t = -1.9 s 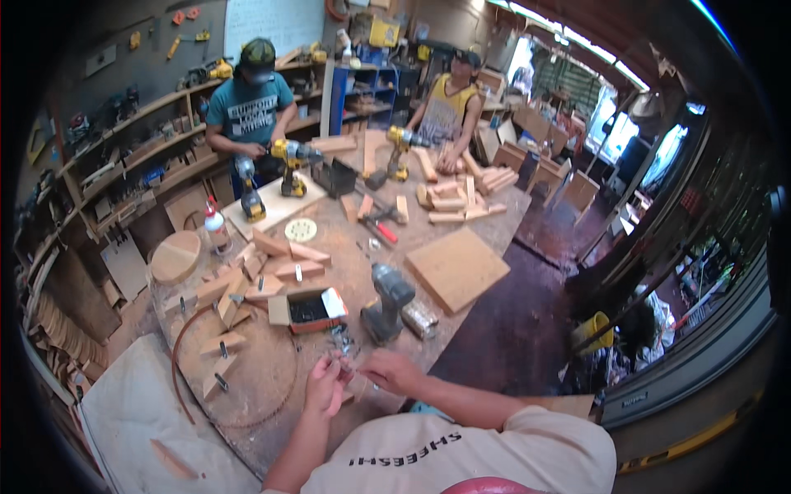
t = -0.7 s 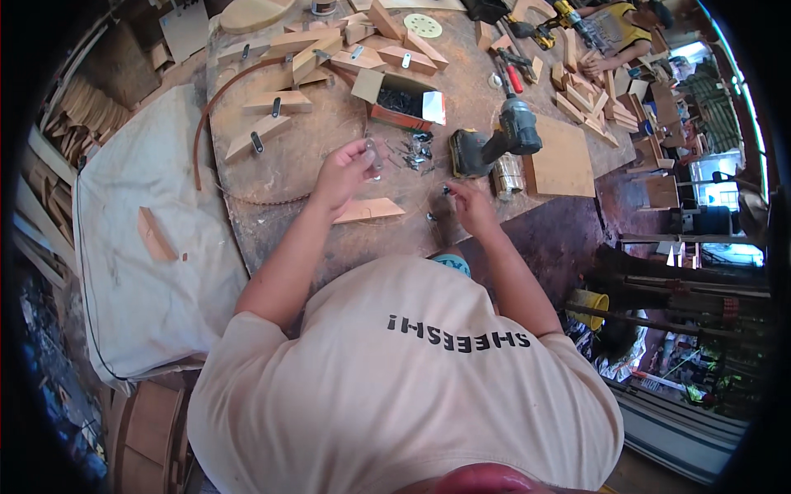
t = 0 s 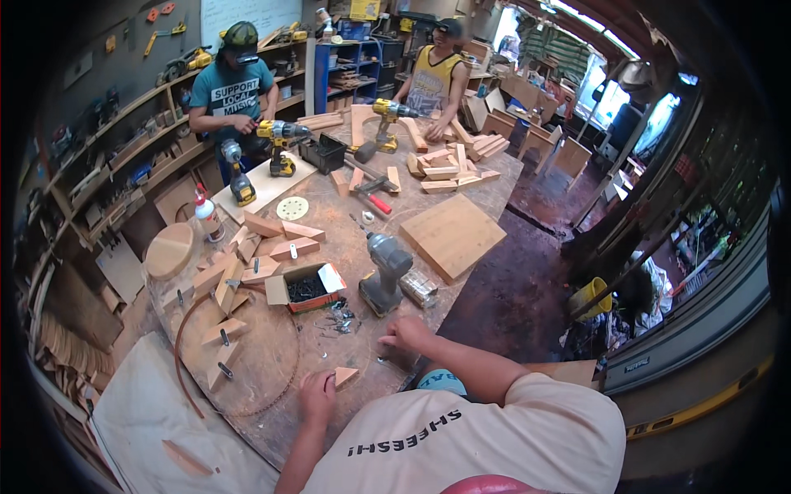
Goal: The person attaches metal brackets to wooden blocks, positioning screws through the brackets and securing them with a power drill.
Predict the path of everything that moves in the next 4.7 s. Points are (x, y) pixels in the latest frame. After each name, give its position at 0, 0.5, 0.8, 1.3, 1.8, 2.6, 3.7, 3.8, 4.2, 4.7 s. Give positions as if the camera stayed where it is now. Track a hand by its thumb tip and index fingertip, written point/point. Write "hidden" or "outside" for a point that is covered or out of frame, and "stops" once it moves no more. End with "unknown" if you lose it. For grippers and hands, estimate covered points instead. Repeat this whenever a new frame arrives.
trapezoid wooden block: (342, 377) (342, 377) (342, 377) (327, 372) (328, 372) (329, 374) stops
flat metal bracket: (315, 373) (325, 388) (331, 396) (329, 384) stops
left hand: (330, 376)/(329, 372) (331, 361)/(334, 355) (329, 391)/(333, 384) (330, 384)/(327, 382) (333, 379)/(326, 378) (331, 369)/(317, 377) (304, 288)/(309, 284) (305, 287)/(308, 284) (307, 287)/(305, 287) (290, 300)/(289, 297)
right hand: (386, 337)/(392, 333) (393, 338)/(392, 335) (387, 351)/(384, 347) (355, 373)/(352, 361) (358, 380)/(354, 363) (357, 386)/(358, 370) (372, 362)/(372, 360) (373, 363)/(373, 360) (369, 363)/(370, 362) (365, 367)/(364, 363)

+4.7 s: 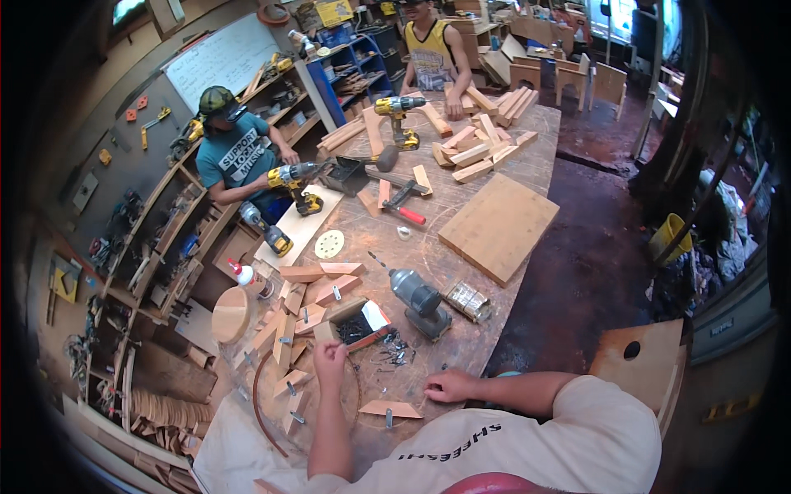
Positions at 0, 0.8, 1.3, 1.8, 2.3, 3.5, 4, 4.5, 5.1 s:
grey cordless impact driver: (420, 303) (420, 303) (420, 303) (417, 300) (448, 373) (462, 369) stops
black screw: hidden (359, 387) (354, 421) hidden hidden hidden hidden hidden hidden
left hand: (341, 344)/(339, 341) (379, 399)/(362, 388) (360, 429)/(348, 421) (378, 386)/(378, 380) (398, 379)/(399, 374) (366, 393)/(364, 389) (370, 389)/(368, 383) stops
right hand: (428, 392)/(427, 387) (444, 403)/(440, 403) (454, 337)/(454, 325) (414, 306)/(413, 285) (457, 373)/(450, 361) (467, 387)/(453, 380) (457, 374)/(456, 363) (457, 372)/(455, 360) (457, 369)/(454, 356)

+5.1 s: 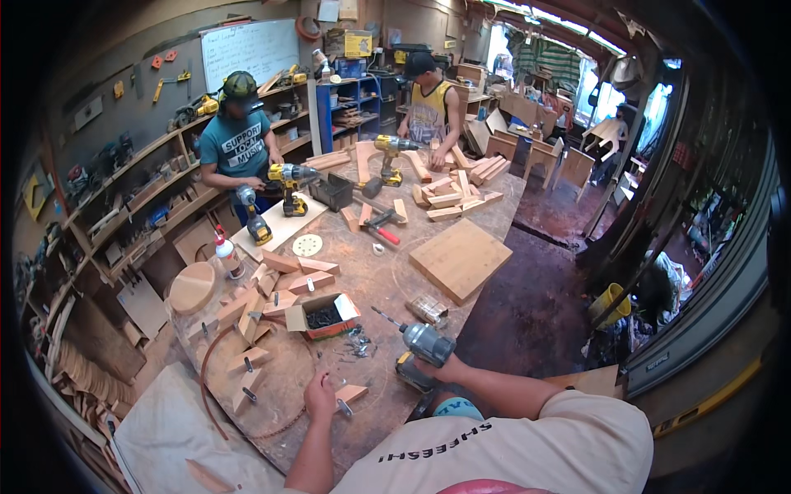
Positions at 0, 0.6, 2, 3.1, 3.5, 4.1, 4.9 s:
left hand: (326, 377)/(327, 371) (327, 377)/(326, 371) (328, 378)/(327, 372) (329, 376)/(328, 371) (330, 376)/(328, 370) (323, 367)/(325, 366) (341, 363)/(345, 357)
right hand: (417, 362)/(415, 350) (416, 362)/(417, 352) (420, 363)/(420, 353) (418, 361)/(419, 351) (415, 362)/(418, 351) (415, 365)/(414, 349) (434, 378)/(417, 362)

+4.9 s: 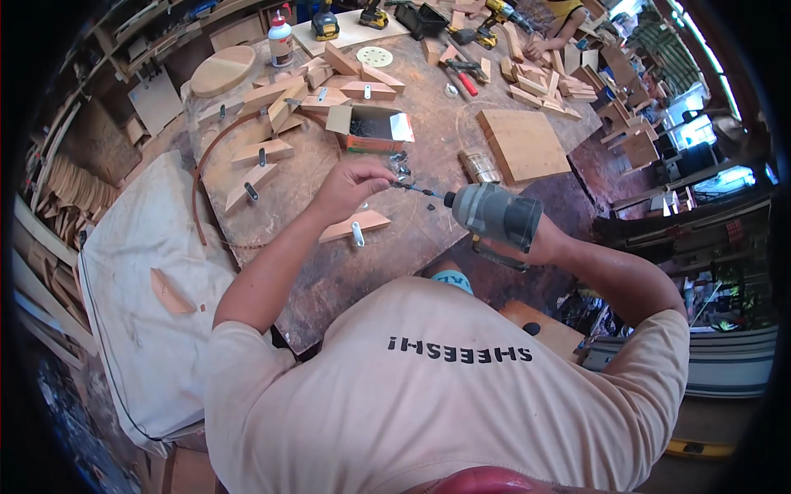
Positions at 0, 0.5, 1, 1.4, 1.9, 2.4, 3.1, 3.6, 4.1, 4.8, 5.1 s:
grey cordless impact driver: (496, 220) (474, 225) (448, 203) (415, 195) (404, 193) (400, 193) (398, 192) (400, 201) (397, 216) (404, 192) (399, 195)
black screw: (399, 184) (388, 203) (376, 209) (365, 218) (364, 218) (365, 219) (363, 221) hidden hidden (352, 222) (350, 222)
left hand: (386, 183)/(393, 178) (379, 200)/(383, 196) (364, 211)/(371, 205) (348, 219)/(365, 212) (347, 224)/(363, 215) (345, 227)/(362, 217) (345, 226)/(362, 217) (346, 202)/(353, 182) (397, 202)/(399, 180) (401, 199)/(400, 172) (397, 204)/(398, 177)
right hand: (490, 244)/(481, 218) (475, 251)/(466, 224) (446, 226)/(437, 198) (416, 218)/(414, 202) (406, 215)/(407, 201) (405, 214)/(407, 201) (406, 216)/(403, 198) (415, 221)/(403, 204) (415, 229)/(412, 217) (422, 228)/(414, 217) (414, 230)/(411, 217)

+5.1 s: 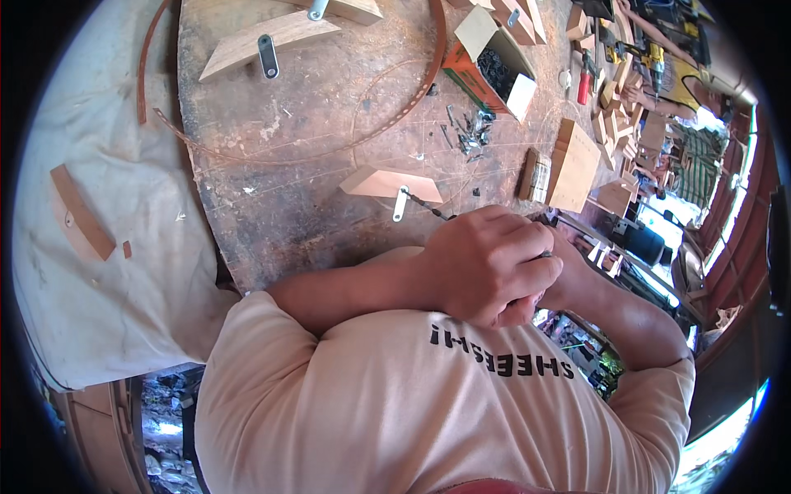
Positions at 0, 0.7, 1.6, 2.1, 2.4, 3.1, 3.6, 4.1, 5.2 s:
grey cordless impact driver: (519, 251) (512, 233) (490, 228) (572, 227) (538, 207) (539, 202) (533, 201) (530, 199) (536, 210)
trapezoid wooden block: (392, 184) (392, 184) (409, 180) (404, 179) (396, 145) outside outside outside outside
flat metal bracket: (400, 204) (400, 204) (402, 203) (388, 195) (373, 160) (248, 16) outside outside outside
left hand: (526, 289)/(552, 264) (519, 270)/(540, 250) (395, 202)/(414, 166) (369, 180)/(394, 175) (354, 153)/(371, 135) (231, 34)/outside outside (387, 4)/outside (560, 350)/(576, 302)
right hand: (500, 291)/(502, 267) (493, 273)/(493, 251) (495, 254)/(487, 223) (535, 207)/(561, 181) (508, 187)/(527, 171) (520, 182)/(520, 178) (510, 180)/(517, 176) (501, 179)/(509, 173) (588, 333)/(604, 276)

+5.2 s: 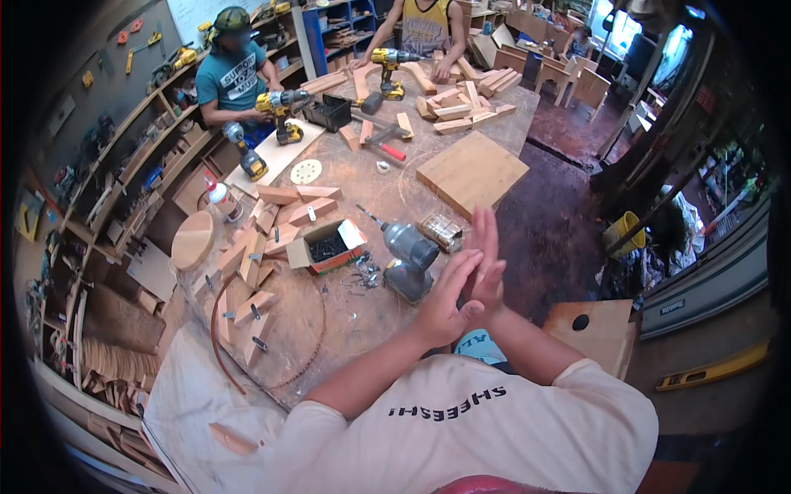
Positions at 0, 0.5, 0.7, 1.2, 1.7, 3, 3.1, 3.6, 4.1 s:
angle-cut wooden block: (319, 193) (319, 193) (318, 193) (317, 205) (294, 200) (303, 185) stops
left hand: (480, 306)/(478, 256) (344, 216)/(337, 201) (327, 200)/(317, 185) (323, 184)/(319, 179) (313, 194)/(306, 182) (411, 210)/(408, 189) (422, 220)/(419, 197) (417, 236)/(403, 218) (414, 233)/(402, 222)
right hand: (511, 252)/(492, 201) (437, 242)/(449, 216) (433, 252)/(441, 224) (439, 255)/(443, 227) (437, 255)/(441, 229) (438, 255)/(439, 230) (439, 254)/(439, 233) (359, 167)/(357, 156) (340, 150)/(337, 142)

